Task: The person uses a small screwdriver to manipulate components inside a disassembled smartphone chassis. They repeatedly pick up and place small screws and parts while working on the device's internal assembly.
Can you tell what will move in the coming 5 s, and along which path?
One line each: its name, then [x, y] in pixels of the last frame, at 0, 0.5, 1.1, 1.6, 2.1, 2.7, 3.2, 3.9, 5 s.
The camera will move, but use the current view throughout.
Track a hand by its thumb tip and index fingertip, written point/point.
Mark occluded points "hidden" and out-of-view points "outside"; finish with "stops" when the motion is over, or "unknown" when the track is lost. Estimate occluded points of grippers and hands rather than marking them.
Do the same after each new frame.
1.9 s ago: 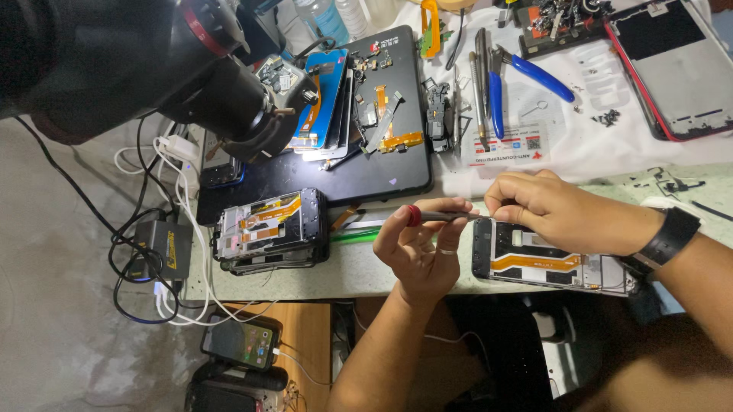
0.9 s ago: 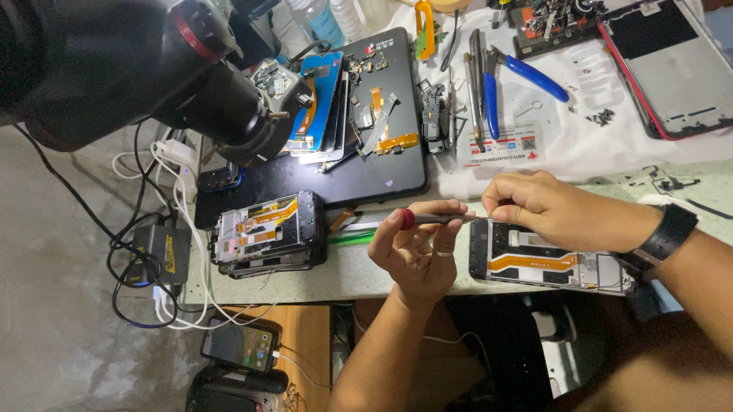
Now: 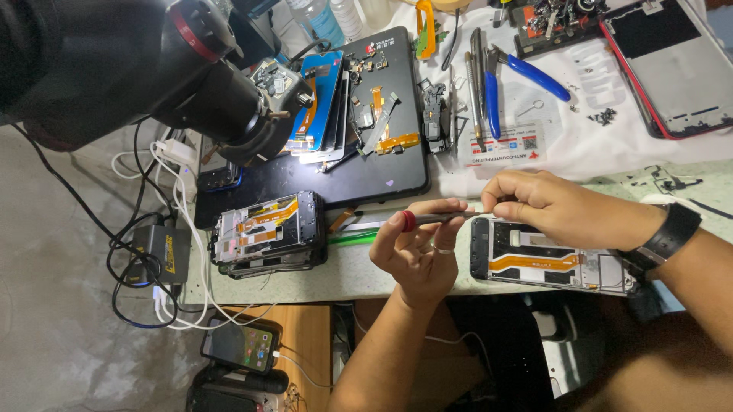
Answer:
small screwdriver with red cap: [433, 219] [450, 206] [457, 204] [469, 207] [481, 198] [481, 203] stops
phone chassis with orange flex cable: [551, 259] [551, 259] [551, 259] [552, 262] [553, 262] [552, 261] [553, 262] [550, 263] [551, 275]
left hand: [456, 223]/[405, 215] [463, 214]/[432, 197] [468, 211]/[440, 193] [483, 215]/[458, 195] [486, 200]/[477, 173] [486, 211]/[476, 184] [481, 203]/[476, 180] [487, 217]/[476, 191] [496, 210]/[476, 185]
right hand: [494, 211]/[491, 215] [493, 225]/[474, 215] [491, 228]/[474, 215] [494, 238]/[480, 214] [489, 242]/[489, 215] [483, 238]/[490, 210] [486, 239]/[486, 213] [480, 231]/[481, 210] [493, 235]/[487, 211]

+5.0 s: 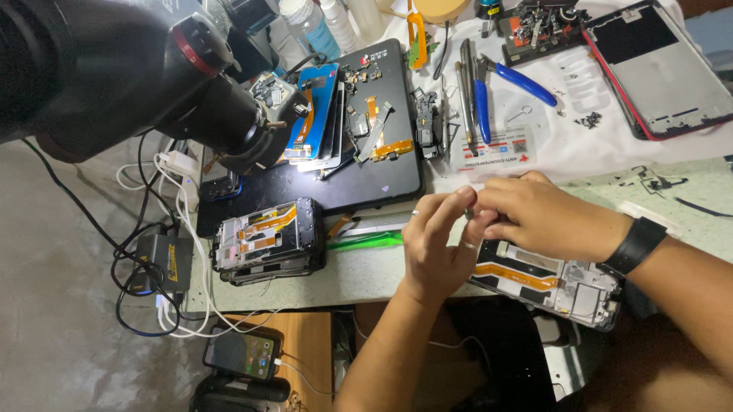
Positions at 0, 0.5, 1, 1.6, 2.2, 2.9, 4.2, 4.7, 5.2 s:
small screwdriver with red cap: [471, 211] [468, 202] [421, 193] [403, 150] [395, 212] [423, 226] [424, 220] [433, 224] [434, 224]
phone chassis with orange flex cable: [543, 277] [538, 261] [538, 258] [532, 247] stops
left hand: [486, 214]/[465, 190] [470, 204]/[460, 181] [438, 195]/[392, 176] [423, 160]/[382, 134] [417, 221]/[352, 194] [443, 235]/[389, 217] [443, 229]/[390, 206] [454, 231]/[405, 214] [457, 233]/[407, 217]
right hand: [486, 239]/[479, 216] [488, 222]/[481, 213] [485, 225]/[473, 210] [544, 125]/[546, 127] [491, 241]/[502, 236] [496, 235]/[487, 239] [492, 237]/[490, 243] [487, 232]/[483, 235] [486, 236]/[484, 236]

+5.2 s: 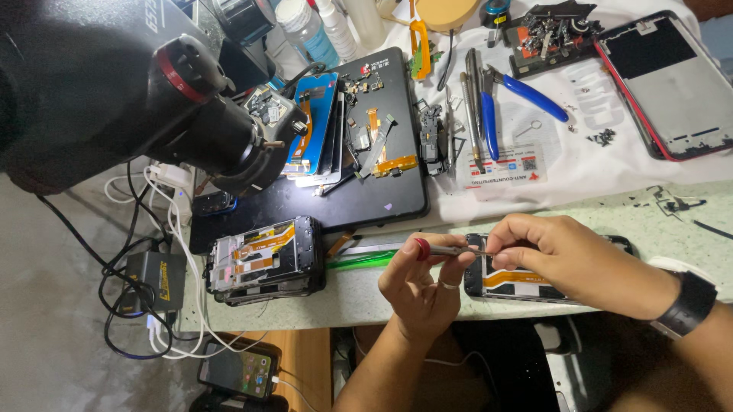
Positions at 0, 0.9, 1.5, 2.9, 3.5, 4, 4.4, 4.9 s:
small screwdriver with red cap: [442, 250] [463, 246] [471, 248] [484, 240] [488, 247] [479, 244] [483, 249] [482, 263]
left hand: [465, 257]/[414, 245] [477, 248]/[448, 239] [485, 254]/[464, 244] [485, 239]/[475, 221] [484, 243]/[479, 224] [490, 246]/[481, 226] [492, 243]/[486, 227] [491, 256]/[481, 238]
right hand: [495, 257]/[492, 256] [492, 265]/[476, 250] [494, 263]/[477, 248] [481, 265]/[489, 250] [488, 264]/[489, 246] [484, 262]/[484, 243] [489, 263]/[487, 242] [486, 263]/[492, 249]

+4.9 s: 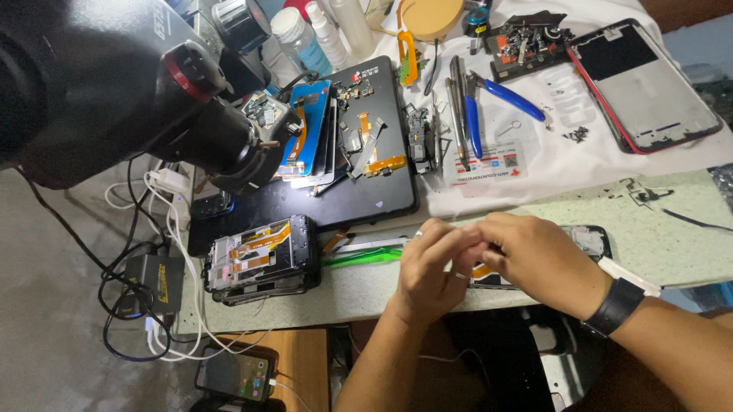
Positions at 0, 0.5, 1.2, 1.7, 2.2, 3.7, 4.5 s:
small screwdriver with red cap: [470, 253] [470, 266] [466, 245] [465, 245] [460, 238] [462, 240] [462, 233]
left hand: [479, 247]/[468, 228] [472, 259]/[460, 256] [471, 247]/[460, 229] [471, 247]/[459, 231] [467, 241]/[444, 224] stops
right hand: [476, 256]/[481, 243] [592, 25]/[595, 11] outside [594, 38]/[588, 31] [562, 106]/[559, 99] [558, 94]/[559, 90] [520, 39]/[515, 44]

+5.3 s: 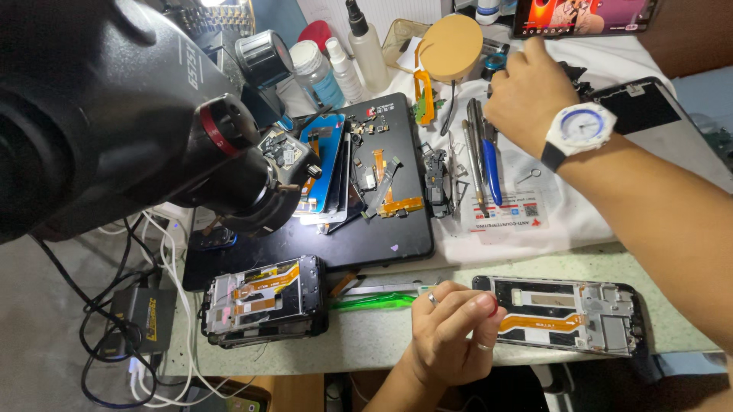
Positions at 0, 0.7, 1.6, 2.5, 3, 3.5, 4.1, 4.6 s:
small screwdriver with red cap: [494, 308] [482, 301] [471, 298] [481, 303] [492, 307] [498, 307] stops
tiny silver metal part: hidden [579, 171] [572, 208] [562, 209] [564, 202] stops
left hand: [498, 305]/[486, 295] [489, 301]/[471, 294] [485, 298]/[466, 288] [491, 301]/[474, 291] [499, 308]/[480, 300] [508, 310]/[484, 295] stops
right hand: [513, 103]/[519, 105] [591, 176]/[593, 166] [556, 209]/[563, 210] [567, 199]/[568, 196] unknown

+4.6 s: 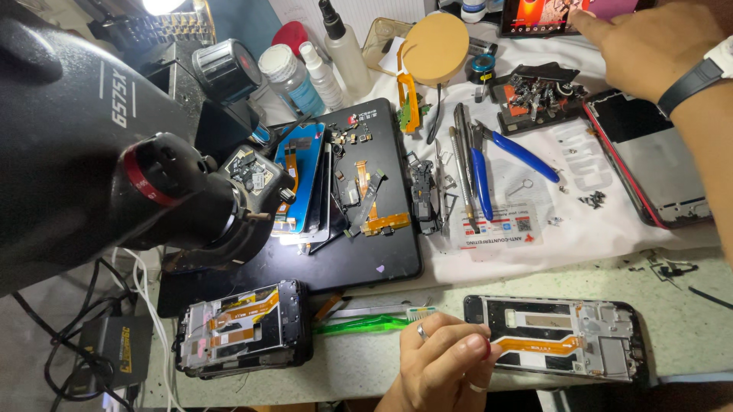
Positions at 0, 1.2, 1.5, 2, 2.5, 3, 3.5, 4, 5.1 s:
small screwdriver with red cap: [487, 346] [493, 355] [492, 357] [488, 355] [490, 356] [484, 356] [493, 356] stops
left hand: [497, 345]/[472, 337] [504, 348]/[480, 343] [506, 351]/[482, 344] [503, 348]/[480, 349] [503, 351]/[479, 350] [495, 353]/[469, 345] [504, 350]/[481, 351] stops
right hand: [618, 61]/[582, 18] [500, 52]/outside [531, 40]/[546, 12] [636, 26]/[659, 12] [630, 12]/[633, 13] outside/[686, 5] [585, 44]/[552, 16] [577, 47]/[540, 16] [595, 23]/[556, 5]

